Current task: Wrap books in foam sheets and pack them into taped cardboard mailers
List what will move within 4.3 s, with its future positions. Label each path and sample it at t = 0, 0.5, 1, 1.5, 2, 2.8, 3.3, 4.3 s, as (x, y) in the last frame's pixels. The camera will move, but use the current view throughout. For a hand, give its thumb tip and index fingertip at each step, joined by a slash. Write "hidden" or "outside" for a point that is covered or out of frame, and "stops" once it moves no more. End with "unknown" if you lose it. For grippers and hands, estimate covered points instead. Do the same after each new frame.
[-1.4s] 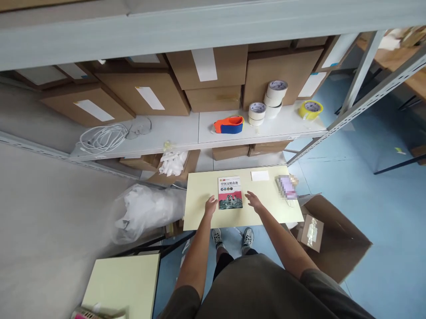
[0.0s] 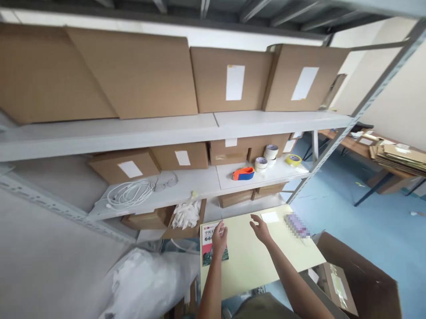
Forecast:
orange and blue tape dispenser: (244, 174) (244, 174) (242, 176) (245, 218) (283, 243) (296, 245) stops
left hand: (227, 227)/(224, 221) (244, 214)/(240, 208) (232, 228)/(228, 222) (225, 244)/(225, 239) (240, 249)/(239, 245) (246, 248)/(245, 243) outside/(156, 311) unknown
right hand: (251, 222)/(249, 216) (253, 188)/(250, 178) (246, 181)/(243, 178) (250, 225)/(247, 222) (290, 250)/(285, 245) (276, 241)/(273, 234) (201, 272)/(195, 265) (155, 295)/(151, 283)

